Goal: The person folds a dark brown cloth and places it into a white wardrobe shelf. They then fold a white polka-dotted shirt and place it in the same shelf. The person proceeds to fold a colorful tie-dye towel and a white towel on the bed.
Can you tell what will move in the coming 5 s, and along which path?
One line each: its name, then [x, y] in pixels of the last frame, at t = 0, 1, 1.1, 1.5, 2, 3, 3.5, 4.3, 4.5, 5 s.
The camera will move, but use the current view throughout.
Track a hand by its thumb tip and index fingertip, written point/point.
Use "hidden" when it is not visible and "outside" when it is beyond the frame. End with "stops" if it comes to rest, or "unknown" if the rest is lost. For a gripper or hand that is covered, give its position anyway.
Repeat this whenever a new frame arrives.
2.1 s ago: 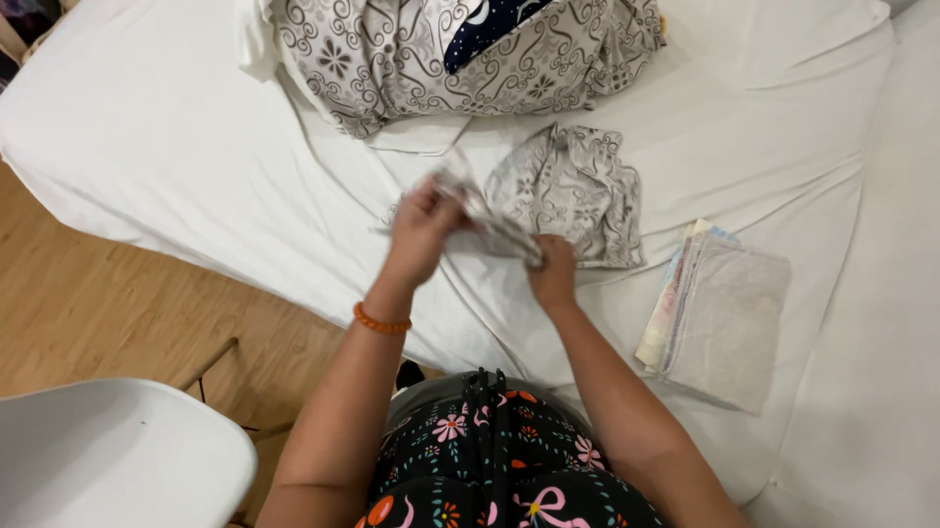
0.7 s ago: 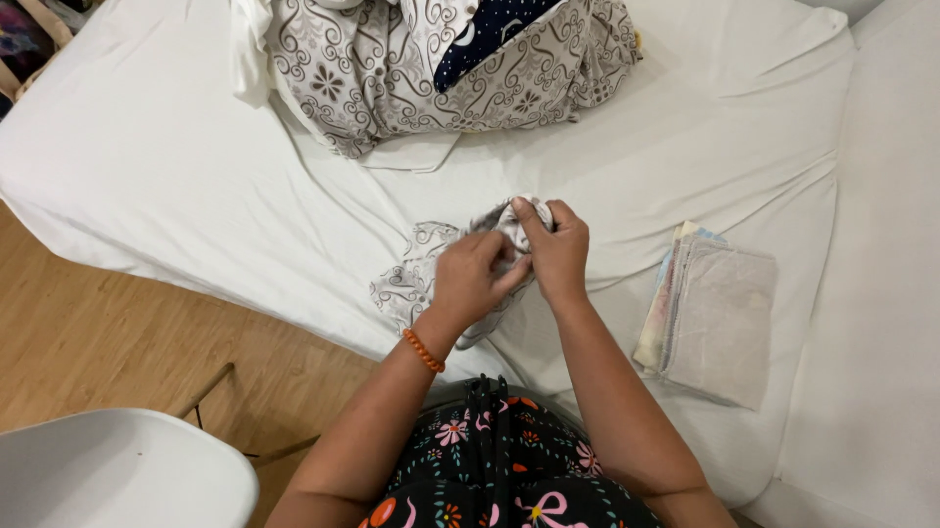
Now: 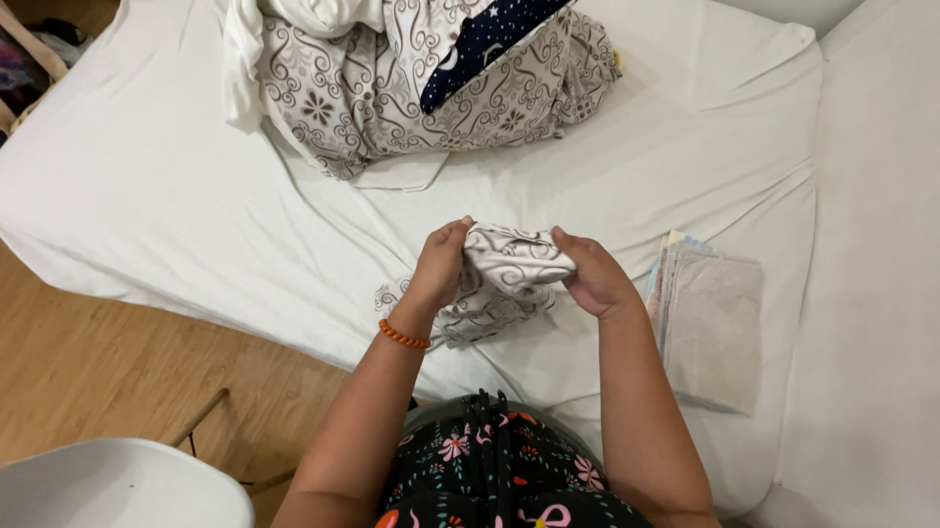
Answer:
grey swirl-patterned pillowcase: [496, 276] [489, 263] [487, 263] [494, 275] [492, 232] [557, 305] [556, 293] [484, 266] [466, 266] [523, 301]
left hand: [468, 216]/[485, 233] [483, 243]/[492, 219] [467, 236]/[477, 214] [453, 228]/[476, 223] [470, 200]/[481, 175] [539, 246]/[538, 219] [500, 236]/[501, 245] [416, 179]/[430, 197] [371, 191]/[374, 186] [489, 257]/[497, 223]
right hand: [552, 230]/[533, 248] [513, 249]/[522, 247] [521, 252]/[524, 255] [539, 241]/[534, 245] [489, 271]/[498, 246] [634, 231]/[610, 228] [661, 238]/[638, 239] [555, 264]/[575, 230] [547, 254]/[546, 253] [574, 267]/[547, 237]

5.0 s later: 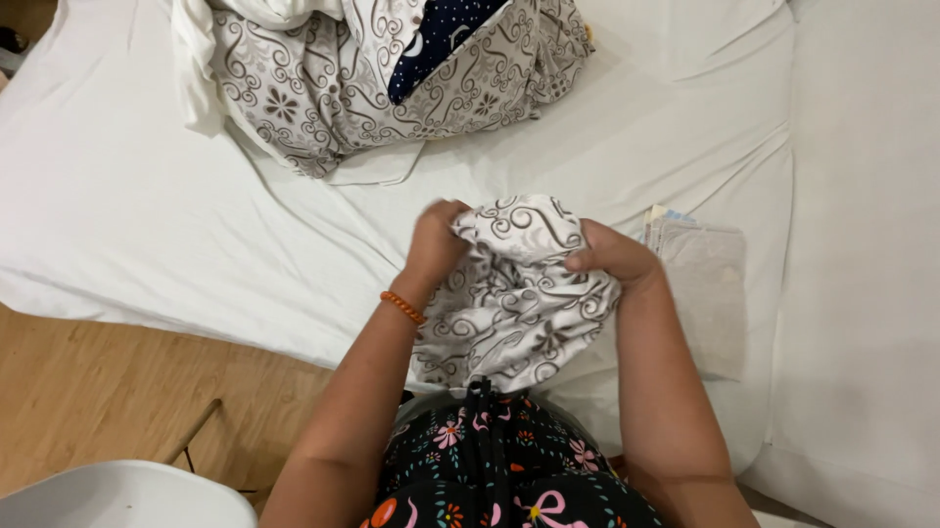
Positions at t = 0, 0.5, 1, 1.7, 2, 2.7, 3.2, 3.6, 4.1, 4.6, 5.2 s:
grey swirl-patterned pillowcase: [514, 289] [530, 265] [490, 269] [508, 285] [505, 260] [497, 265] [489, 253] [486, 253] [516, 278] [512, 276] [507, 279]
left hand: [476, 247]/[481, 211] [482, 275]/[467, 224] [473, 201]/[502, 216] [461, 235]/[468, 231] [489, 220]/[504, 235] [476, 242]/[474, 246] [486, 224]/[502, 226] [455, 216]/[478, 216] [507, 259]/[505, 264] [484, 226]/[507, 246] [472, 236]/[502, 240]
right hand: [562, 251]/[532, 223] [601, 227]/[591, 198] [535, 229]/[549, 214] [575, 219]/[574, 213] [528, 234]/[532, 228] [541, 232]/[523, 235] [506, 244]/[515, 244] [554, 249]/[554, 251] [593, 238]/[576, 230] [557, 259]/[545, 256] [540, 262]/[528, 270]

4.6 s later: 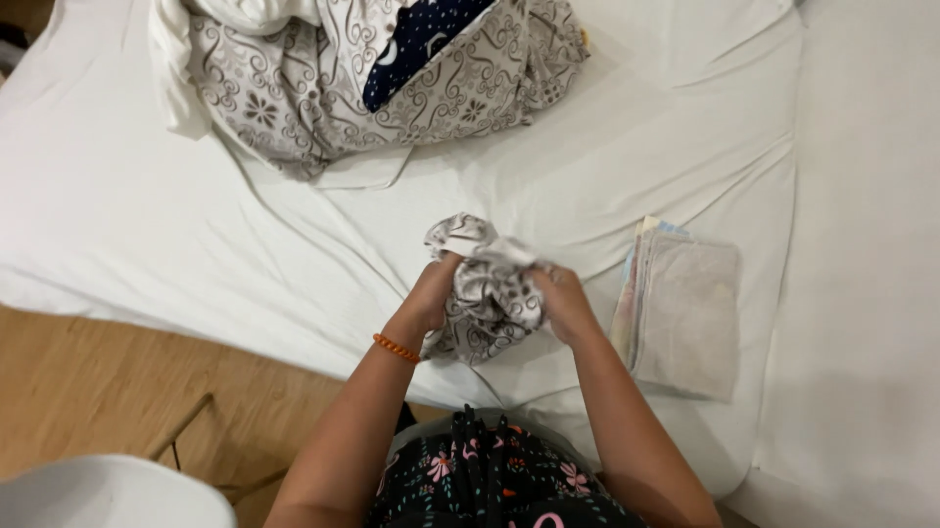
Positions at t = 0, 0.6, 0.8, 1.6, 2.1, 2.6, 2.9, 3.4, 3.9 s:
grey swirl-patterned pillowcase: [485, 290] [480, 294] [491, 293] [459, 301] [447, 293] [443, 286] [458, 255] [421, 270] [474, 275]
left hand: [455, 242]/[481, 260] [442, 251]/[475, 254] [479, 274]/[489, 281] [463, 279]/[470, 280] [450, 254]/[469, 264] [421, 261]/[400, 256] [376, 229]/[362, 222] [415, 235]/[383, 190] [378, 266]/[376, 260]
right hand: [531, 274]/[520, 269] [514, 277]/[504, 284] [536, 247]/[511, 245] [508, 265]/[498, 259] [497, 271]/[493, 263] [548, 239]/[546, 235] [632, 227]/[632, 229] [466, 252]/[458, 258] [569, 221]/[536, 218]

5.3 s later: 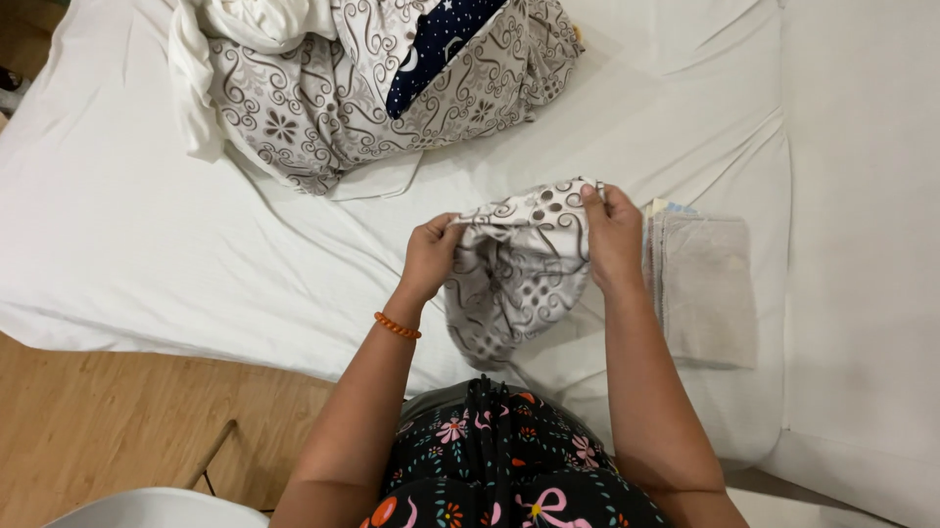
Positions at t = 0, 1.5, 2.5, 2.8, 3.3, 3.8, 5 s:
grey swirl-patterned pillowcase: [517, 267] [490, 289] [489, 291] [491, 292] [486, 298] [487, 286] [483, 267]
left hand: [463, 226]/[472, 228] [525, 253]/[519, 252] [506, 214]/[504, 223] [518, 233]/[511, 226] [524, 248]/[521, 250] [525, 254]/[507, 242] [440, 340]/[439, 315]
right hand: [584, 193]/[571, 199] [556, 228]/[532, 227] [531, 241]/[511, 232] [551, 232]/[528, 234] [554, 231]/[535, 257] [543, 234]/[540, 247] [634, 318]/[628, 320]

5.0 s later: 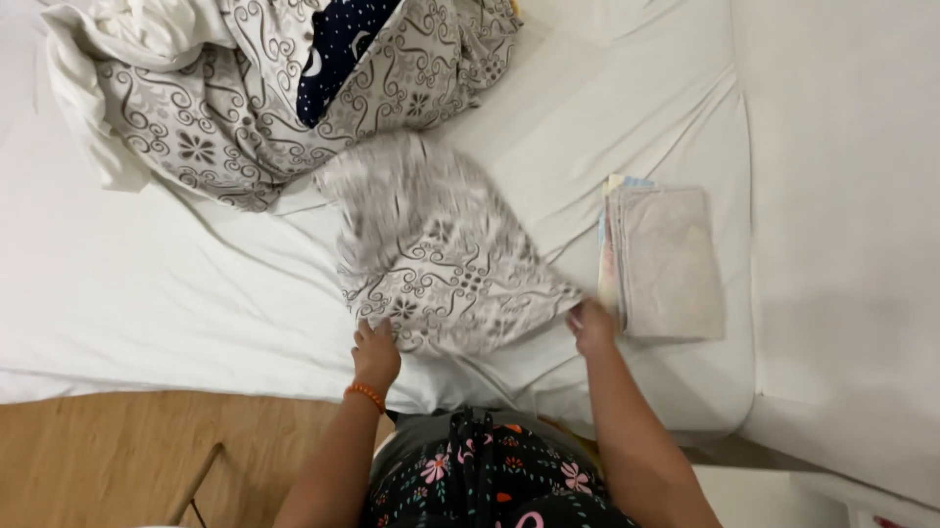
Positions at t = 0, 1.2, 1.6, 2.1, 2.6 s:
grey swirl-patterned pillowcase: [438, 252] [550, 267] [457, 311] [462, 206] [462, 206]
left hand: [386, 339]/[382, 313] [340, 227]/[353, 219] [347, 198]/[350, 210] [385, 291]/[377, 271] [445, 293]/[404, 265]
right hand: [589, 291]/[583, 294] [698, 220]/[677, 202] [584, 240]/[586, 244] [543, 260]/[556, 251] [527, 243]/[523, 229]

